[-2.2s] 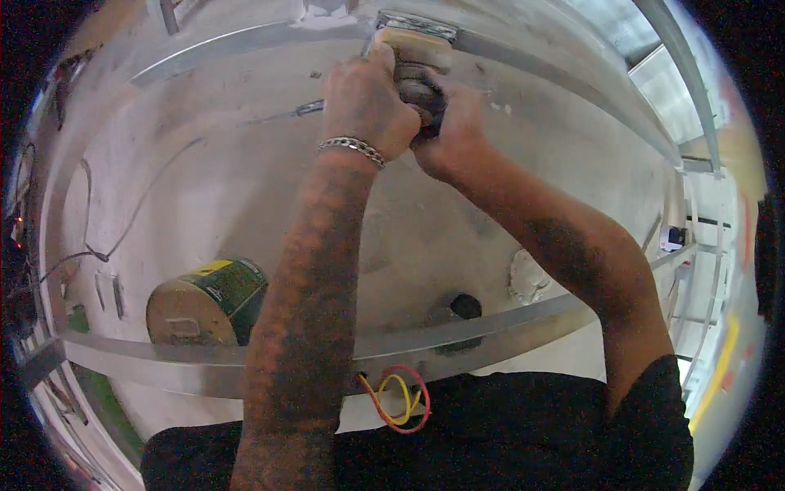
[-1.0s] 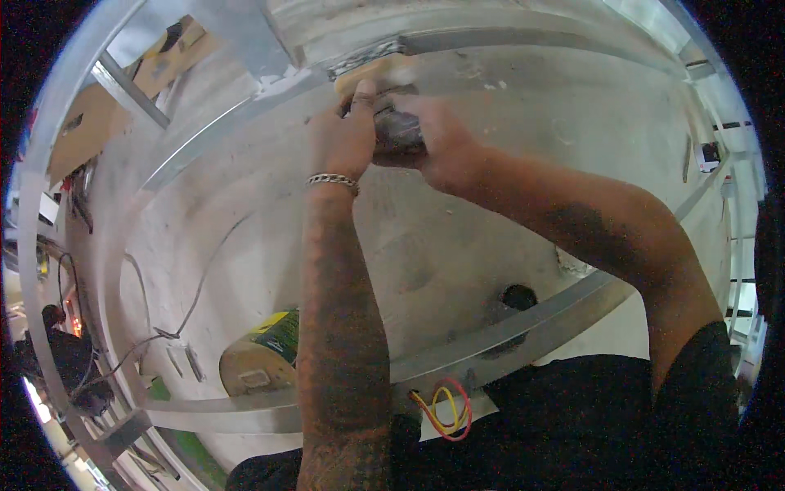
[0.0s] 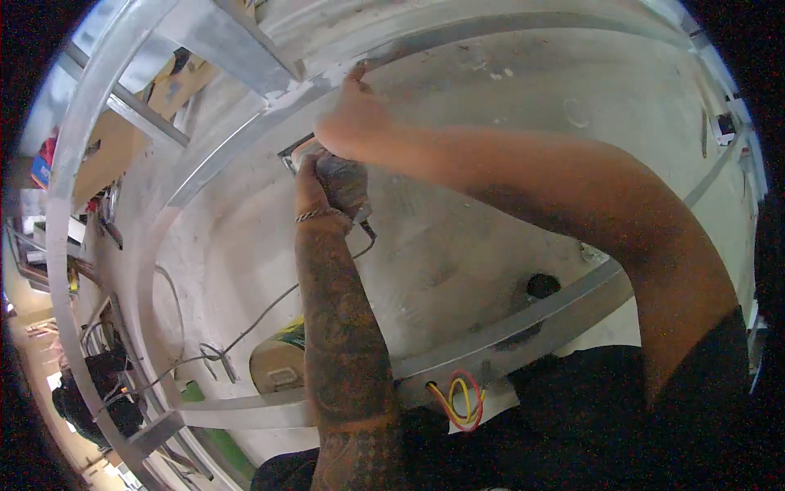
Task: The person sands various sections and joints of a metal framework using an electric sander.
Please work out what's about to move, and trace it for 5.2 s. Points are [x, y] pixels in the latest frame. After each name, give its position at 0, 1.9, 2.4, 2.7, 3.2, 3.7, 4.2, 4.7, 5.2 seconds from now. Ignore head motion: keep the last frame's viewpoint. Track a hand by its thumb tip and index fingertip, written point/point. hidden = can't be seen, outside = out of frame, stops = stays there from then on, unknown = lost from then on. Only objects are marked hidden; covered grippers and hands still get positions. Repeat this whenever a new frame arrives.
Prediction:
orange and grey electric sander: [336, 178] [377, 104] [379, 98] [377, 97] [381, 96] [375, 94] [373, 94] [363, 96] [370, 97]
left hand: [315, 149]/[336, 144] [385, 90]/[398, 104] [385, 89]/[399, 98] [383, 89]/[394, 100] [387, 85]/[397, 99] [387, 86]/[394, 99] [384, 84]/[398, 90] [368, 86]/[380, 95] [378, 86]/[387, 100]
right hand: [326, 121]/[362, 65] [389, 97]/[370, 114] [395, 90]/[375, 109] [393, 91]/[376, 109] [394, 90]/[374, 108] [387, 90]/[369, 107] [388, 88]/[371, 104] [376, 89]/[359, 105] [382, 91]/[365, 107]

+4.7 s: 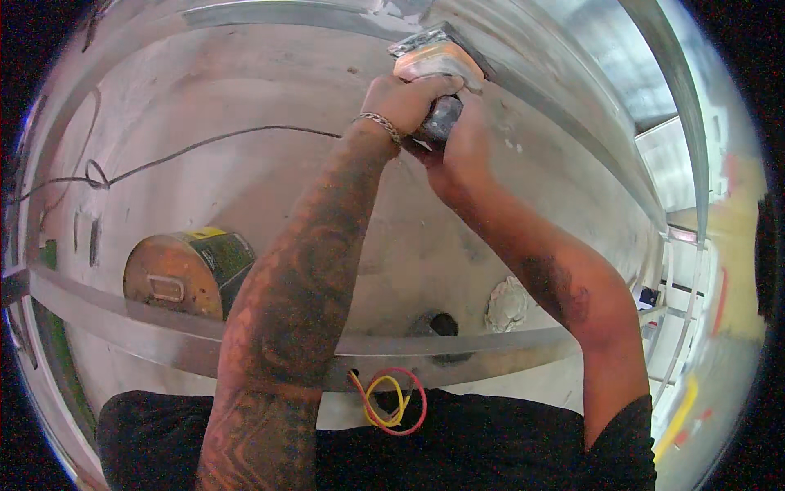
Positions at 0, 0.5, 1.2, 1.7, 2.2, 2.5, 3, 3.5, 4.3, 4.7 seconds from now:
orange and grey electric sander: [439, 77] [444, 82] [454, 83] [439, 78] [324, 50] [391, 58] [491, 103] [485, 105] [438, 104] [429, 101]
left hand: [453, 74]/[444, 87] [462, 82]/[447, 96] [480, 88]/[455, 93] [465, 80]/[450, 86] [314, 42]/[323, 47] [377, 50]/[388, 54] [485, 102]/[465, 107] [493, 106]/[465, 97] [448, 88]/[392, 95] [440, 81]/[385, 96]
right hand: [462, 83]/[429, 80] [464, 88]/[431, 86] [483, 91]/[444, 84] [462, 88]/[429, 83] [320, 48]/[323, 78] [395, 55]/[385, 70] [508, 106]/[482, 99] [494, 112]/[476, 102] [457, 102]/[438, 97] [445, 100]/[423, 100]

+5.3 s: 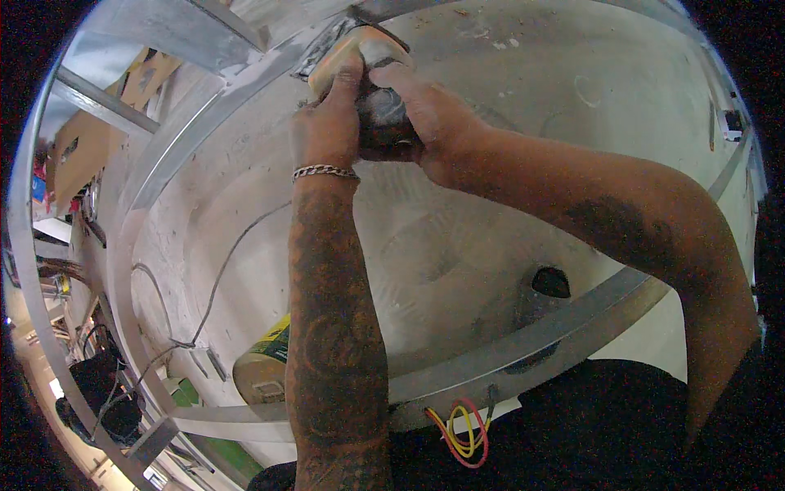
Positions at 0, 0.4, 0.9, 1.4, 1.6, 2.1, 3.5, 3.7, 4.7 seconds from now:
orange and grey electric sander: [370, 83] [372, 86] [371, 86] [372, 83] [371, 75] [374, 72] [357, 85] [357, 87] [356, 92]
left hand: [356, 61]/[339, 108] [357, 59]/[343, 104] [356, 64]/[344, 105] [363, 62]/[343, 96] [361, 44]/[343, 77] [367, 44]/[345, 74] [350, 55]/[330, 85] [348, 61]/[327, 85] [348, 66]/[327, 87]
right hand: [375, 81]/[366, 91] [373, 77]/[363, 90] [373, 81]/[363, 91] [372, 79]/[363, 86] [375, 66]/[361, 77] [379, 59]/[362, 69] [370, 69]/[356, 82] [368, 69]/[353, 82] [365, 76]/[349, 89]

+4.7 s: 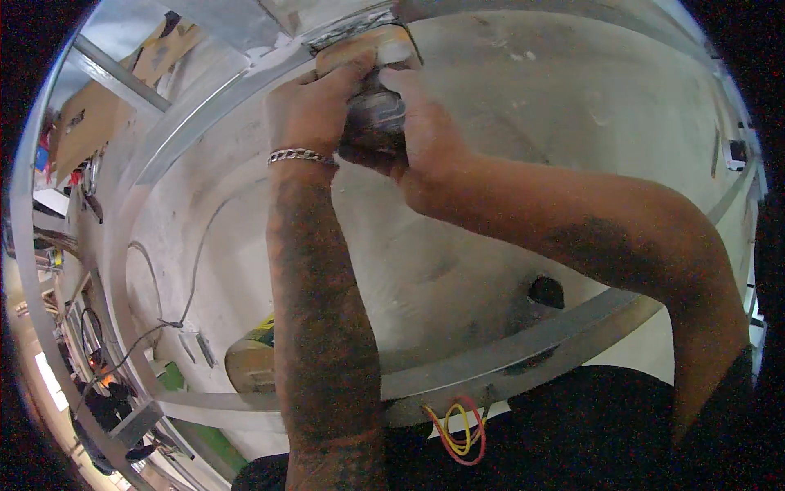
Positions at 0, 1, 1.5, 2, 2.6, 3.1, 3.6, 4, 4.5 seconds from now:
orange and grey electric sander: [372, 87] [373, 82] [373, 82] [410, 71] [414, 72] [432, 74] [401, 72] [431, 62] [423, 52]
left hand: [367, 60]/[342, 80] [371, 58]/[342, 73] [372, 55]/[348, 74] [410, 54]/[383, 68] [410, 63]/[390, 68] [433, 73]/[411, 67] [400, 69]/[380, 67] [429, 59]/[407, 60] [410, 39]/[394, 44]
right hand: [383, 72]/[364, 84] [387, 67]/[368, 81] [388, 62]/[363, 75] [428, 62]/[408, 70] [423, 55]/[397, 64] [444, 67]/[421, 74] [415, 64]/[394, 69] [448, 56]/[421, 59] [434, 39]/[411, 45]

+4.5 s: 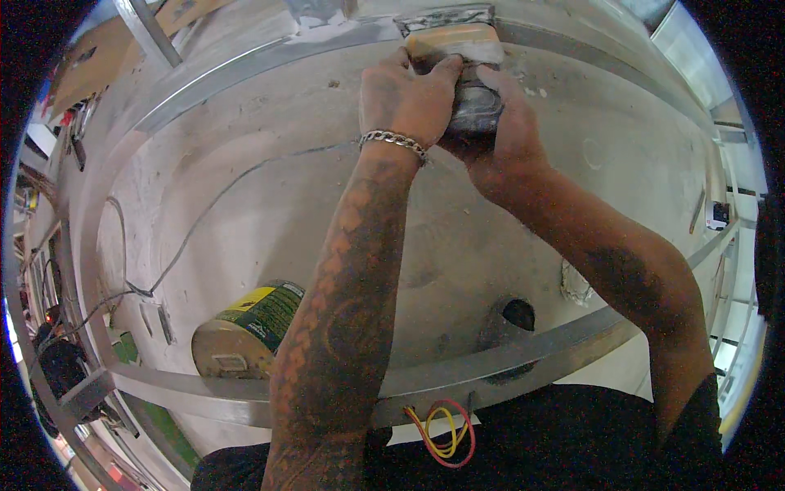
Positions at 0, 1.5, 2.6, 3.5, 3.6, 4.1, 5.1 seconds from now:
orange and grey electric sander: [464, 74] [479, 30] outside outside outside outside outside
left hand: [456, 59]/[436, 58] [491, 32]/[430, 41] outside outside outside outside outside
right hand: [482, 65]/[454, 64] [504, 41]/[481, 11] outside outside outside outside outside

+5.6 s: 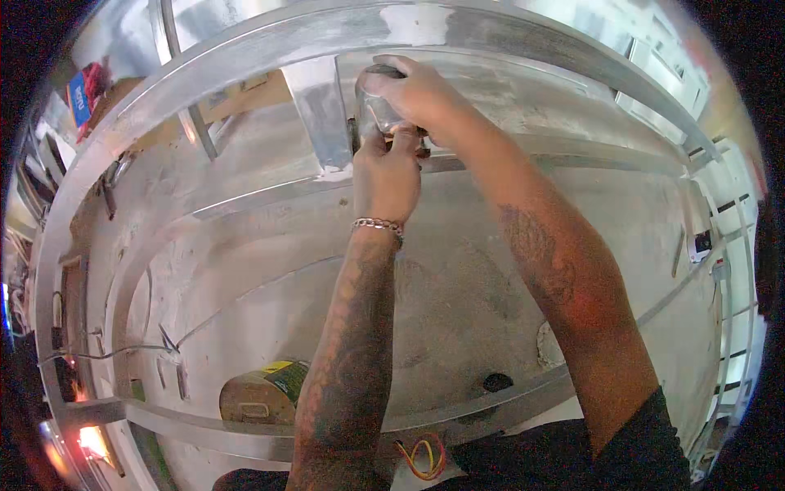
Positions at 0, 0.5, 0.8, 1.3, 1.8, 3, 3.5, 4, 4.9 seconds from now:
orange and grey electric sander: [378, 108] [377, 117] [379, 123] [414, 120] [413, 122] [426, 136] [453, 148] [422, 181] [322, 208]
left hand: [408, 119]/[410, 132] [408, 134]/[408, 145] [413, 138]/[414, 149] [366, 119]/[323, 120] [368, 100]/[286, 70] [407, 218]/[403, 221] [462, 220]/[464, 218] [447, 209]/[430, 201] [414, 257]/[277, 200]
right hand: [367, 80]/[375, 69] [361, 90]/[375, 69] [355, 109]/[377, 82] [386, 106]/[414, 71] [389, 106]/[410, 70] [412, 121]/[438, 76] [437, 155]/[477, 97] [420, 214]/[446, 159] [344, 326]/[358, 229]

